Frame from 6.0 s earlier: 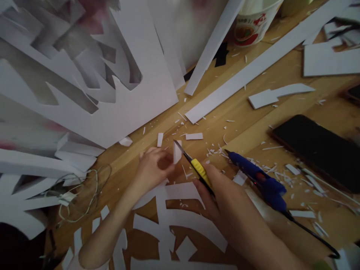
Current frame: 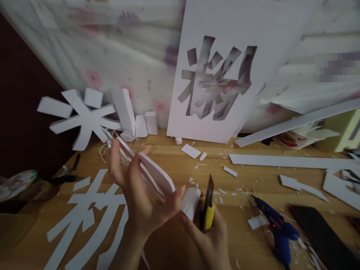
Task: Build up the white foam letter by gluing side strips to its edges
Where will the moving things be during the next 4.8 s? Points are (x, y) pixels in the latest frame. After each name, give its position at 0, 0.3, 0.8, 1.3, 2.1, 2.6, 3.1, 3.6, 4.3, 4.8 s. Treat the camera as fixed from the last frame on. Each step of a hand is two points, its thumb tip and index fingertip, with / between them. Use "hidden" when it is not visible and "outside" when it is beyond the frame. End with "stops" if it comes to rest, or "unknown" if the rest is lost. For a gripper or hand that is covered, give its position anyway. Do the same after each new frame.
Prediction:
yellow utility knife: (208, 212) (210, 218) (249, 237) (224, 225) (196, 216) (193, 214) (191, 212) (190, 207) (191, 206) (199, 218)
white foam character with curved side strip: (149, 174) (170, 164) (198, 164) (174, 169) (173, 167) (174, 167) (175, 167) stops
left hand: (173, 188)/(144, 151) (183, 171)/(172, 138) (222, 158)/(216, 141) (208, 169)/(198, 160) (181, 197)/(189, 180) (177, 198)/(188, 182) (177, 198)/(188, 181) (177, 197)/(188, 181) (178, 200)/(189, 182) (179, 201)/(187, 182)
right hand: (181, 212)/(190, 198) (202, 217)/(204, 200) (239, 236)/(239, 230) (220, 226)/(215, 216) (200, 234)/(197, 200) unknown

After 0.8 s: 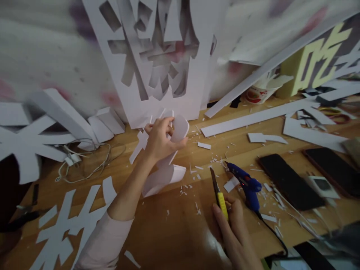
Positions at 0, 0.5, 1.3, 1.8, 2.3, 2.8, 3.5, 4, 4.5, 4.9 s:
yellow utility knife: (222, 203) (200, 201) (175, 201) (173, 200) (171, 199) (170, 194) (171, 193) (180, 201) (201, 191) (181, 203)
white foam character with curved side strip: (159, 154) (141, 165) (136, 169) (138, 167) (139, 166) (139, 166) (140, 166) (141, 168) stops
left hand: (184, 138)/(176, 121) (179, 152)/(169, 145) (159, 189)/(161, 170) (154, 192)/(160, 172) (154, 191)/(161, 171) (154, 190)/(161, 171) (156, 192)/(162, 172) (158, 192)/(161, 172) (154, 193)/(159, 174) (155, 197)/(160, 182)
right hand: (213, 207)/(215, 199) (195, 204)/(192, 195) (183, 215)/(174, 186) unknown

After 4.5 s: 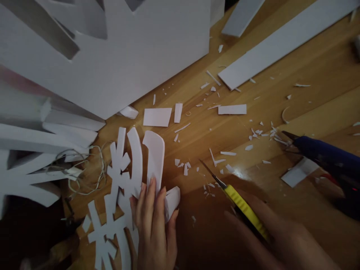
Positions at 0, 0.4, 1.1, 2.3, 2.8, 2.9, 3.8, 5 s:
yellow utility knife: (243, 208) (210, 218) (188, 212) hidden hidden hidden (246, 225) (316, 230)
white foam character with curved side strip: (134, 184) (145, 172) (144, 175) (140, 176) (140, 175) (140, 175) (109, 157) (126, 148)
left hand: (168, 210)/(164, 189) (170, 219)/(169, 204) (172, 219)/(171, 210) (175, 221)/(176, 212) (179, 217)/(159, 208) (178, 218)/(158, 206) unknown
right hand: (234, 215)/(219, 189) (220, 244)/(197, 208) (217, 259)/(182, 217) (216, 249)/(184, 209) (236, 256)/(202, 211) (236, 258)/(203, 214) outside/(233, 267) unknown

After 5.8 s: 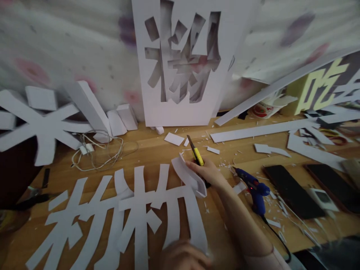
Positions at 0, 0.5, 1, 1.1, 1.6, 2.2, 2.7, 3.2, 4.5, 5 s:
yellow utility knife: (199, 157) (209, 168) (205, 167) (206, 167) (206, 174) stops
white foam character with curved side strip: (157, 206) (160, 206) (160, 195) stops
short rectangular white foam strip: (174, 139) (174, 139) (174, 139) (174, 139) (174, 139) (174, 139) (166, 159) (150, 201) (114, 185) (135, 178)
right hand: (187, 161)/(192, 166) (209, 175)/(211, 164) (209, 174)/(210, 169) (210, 174)/(210, 172) (196, 178)/(194, 176) (175, 140)/(175, 139) unknown

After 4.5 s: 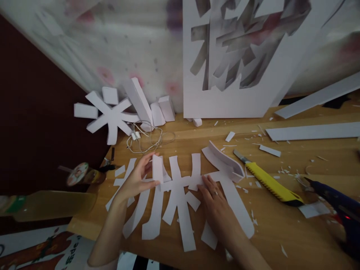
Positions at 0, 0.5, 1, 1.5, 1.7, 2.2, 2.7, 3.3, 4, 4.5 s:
short rectangular white foam strip: (157, 170) (173, 166) (176, 162) (177, 161) (177, 162) (177, 162) (177, 161) (180, 221) (166, 200) (162, 199)
left hand: (161, 181)/(157, 153) (176, 179)/(172, 152) (180, 174)/(176, 148) (181, 174)/(176, 149) (181, 174)/(175, 149) (179, 174)/(175, 150) (180, 175)/(175, 150) (180, 250)/(176, 197) (162, 215)/(169, 182) (157, 212)/(167, 181)
right hand: (212, 199)/(198, 188) (215, 198)/(205, 188) stops

